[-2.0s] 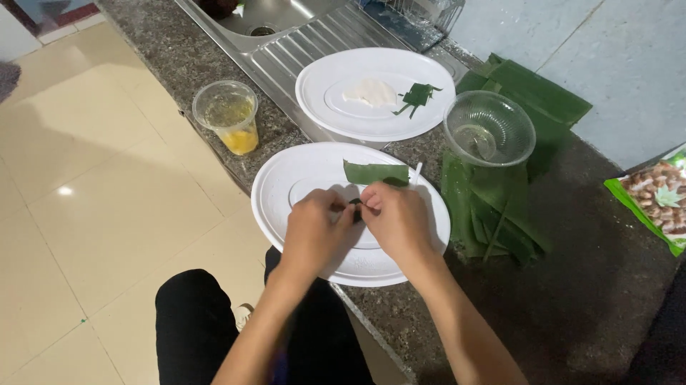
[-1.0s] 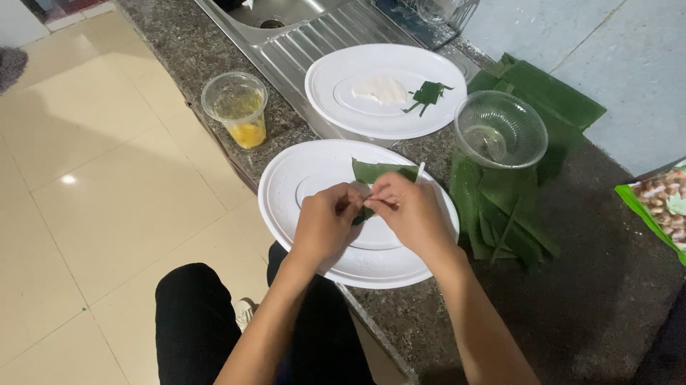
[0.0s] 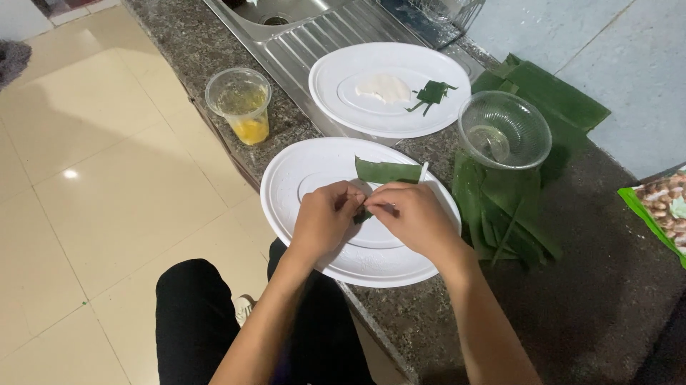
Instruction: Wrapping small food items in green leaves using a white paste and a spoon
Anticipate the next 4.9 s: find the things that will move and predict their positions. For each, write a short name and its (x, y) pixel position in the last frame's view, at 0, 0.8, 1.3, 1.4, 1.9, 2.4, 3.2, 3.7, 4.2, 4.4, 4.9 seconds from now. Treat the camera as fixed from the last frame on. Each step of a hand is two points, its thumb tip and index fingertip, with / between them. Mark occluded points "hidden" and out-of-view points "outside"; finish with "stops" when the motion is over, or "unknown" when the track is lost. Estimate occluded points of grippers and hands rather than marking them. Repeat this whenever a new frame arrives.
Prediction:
left hand: (358, 197)/(362, 202) (360, 215)/(362, 212) (357, 219)/(358, 215) (357, 219)/(358, 216) (353, 219)/(355, 215) (340, 221)/(344, 215) (346, 209)/(346, 207) (347, 205)/(344, 204) (347, 207)/(343, 200) (347, 208)/(343, 201) (350, 206)/(347, 192)
right hand: (372, 208)/(363, 205) (369, 209)/(365, 204) (367, 210)/(366, 198) (368, 206)/(368, 193) (371, 203)/(371, 193) (372, 204)/(366, 204) (376, 210)/(363, 216) (376, 211)/(365, 215) (387, 210)/(376, 214) (383, 206)/(375, 203) (370, 215)/(367, 198)

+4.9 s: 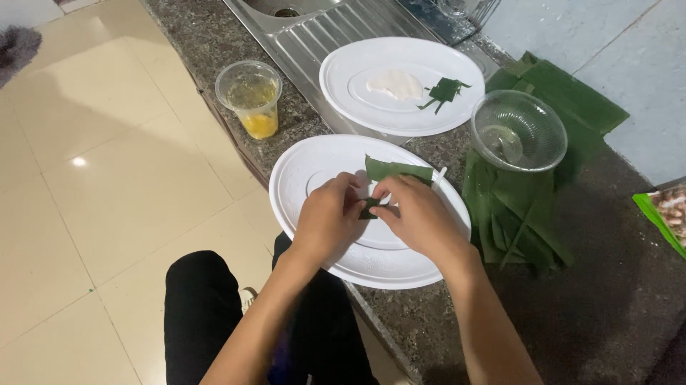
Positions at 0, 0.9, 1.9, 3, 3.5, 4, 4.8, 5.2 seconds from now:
small folded green leaf packet: (369, 209) (378, 183) (428, 73) (433, 77) stops
rectangular green leaf strip: (398, 170) (398, 170) (398, 170) (401, 173) (405, 175) (369, 164) (369, 169) (366, 162)
white plastic spoon: (439, 176) (439, 176) (439, 176) (439, 176) (439, 176) (436, 216) (452, 231) (487, 227)
left hand: (358, 204)/(356, 190) (377, 191)/(359, 169) (362, 181)/(351, 152) (363, 184)/(368, 164) (384, 181)/(382, 167) (354, 178)/(352, 176) stops
right hand: (379, 215)/(377, 197) (386, 193)/(390, 170) (440, 76)/(439, 79) (450, 135)/(443, 130) (426, 188)/(437, 164) (425, 181)/(450, 161) (443, 187)/(455, 172) (458, 159)/(462, 150)

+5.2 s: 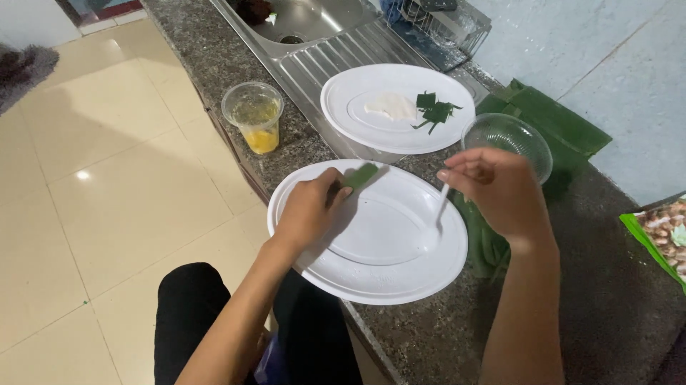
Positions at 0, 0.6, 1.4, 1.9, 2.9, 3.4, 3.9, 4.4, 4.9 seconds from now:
rectangular green leaf strip: (360, 176) (363, 205) (365, 210) (366, 210) (363, 220) stops
white plastic spoon: (438, 214) (410, 200) (501, 153) (434, 163) (380, 195) (383, 188) (392, 196) (384, 189) (380, 194)
left hand: (347, 192)/(343, 191) (353, 215)/(348, 208) (337, 214)/(355, 201) (340, 209)/(342, 205) (339, 220)/(334, 208) stops
right hand: (446, 175)/(450, 167) (409, 204)/(402, 192) (511, 151)/(508, 150) (448, 148)/(441, 161) (390, 178)/(388, 179) (392, 179)/(390, 179) (398, 182)/(397, 182) (390, 178)/(392, 178) (390, 184)/(390, 184)

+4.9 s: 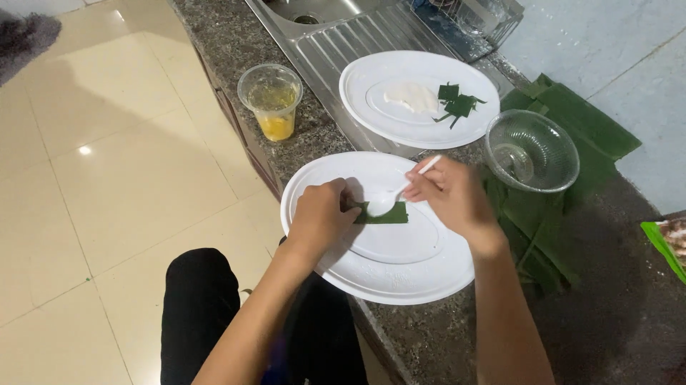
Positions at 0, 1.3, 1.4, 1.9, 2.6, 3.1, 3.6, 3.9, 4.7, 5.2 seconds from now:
white plastic spoon: (400, 190) (410, 182) (414, 176) (452, 116) (402, 67) (401, 72) (406, 77) (424, 81) (425, 110) (394, 114)
left hand: (351, 214)/(345, 201) (353, 213)/(346, 202) (354, 213)/(348, 201) (359, 171)/(356, 159) (376, 102)/(377, 90) (377, 96)/(376, 91) (379, 98)/(376, 93) (382, 98)/(384, 93) (396, 95)/(398, 90) (402, 130)/(395, 111)
right hand: (410, 180)/(409, 179) (418, 169)/(419, 170) (423, 166)/(425, 163) (456, 113)/(458, 107) (401, 62)/(406, 63) (401, 66)/(406, 67) (404, 74)/(410, 76) (423, 78)/(430, 78) (429, 116)/(435, 106) (405, 135)/(399, 117)

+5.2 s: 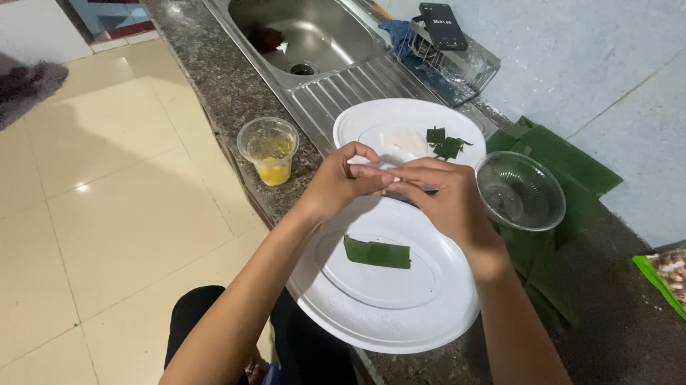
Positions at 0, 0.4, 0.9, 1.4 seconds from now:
white plastic spoon: (384, 169) (412, 169) (396, 143) (399, 155)
left hand: (392, 182)/(385, 162) (373, 188)/(374, 177) (365, 202)/(365, 190) (366, 221)/(362, 196)
right hand: (395, 187)/(389, 171) (414, 169)/(409, 159) (409, 141)/(407, 140) (382, 227)/(371, 194)

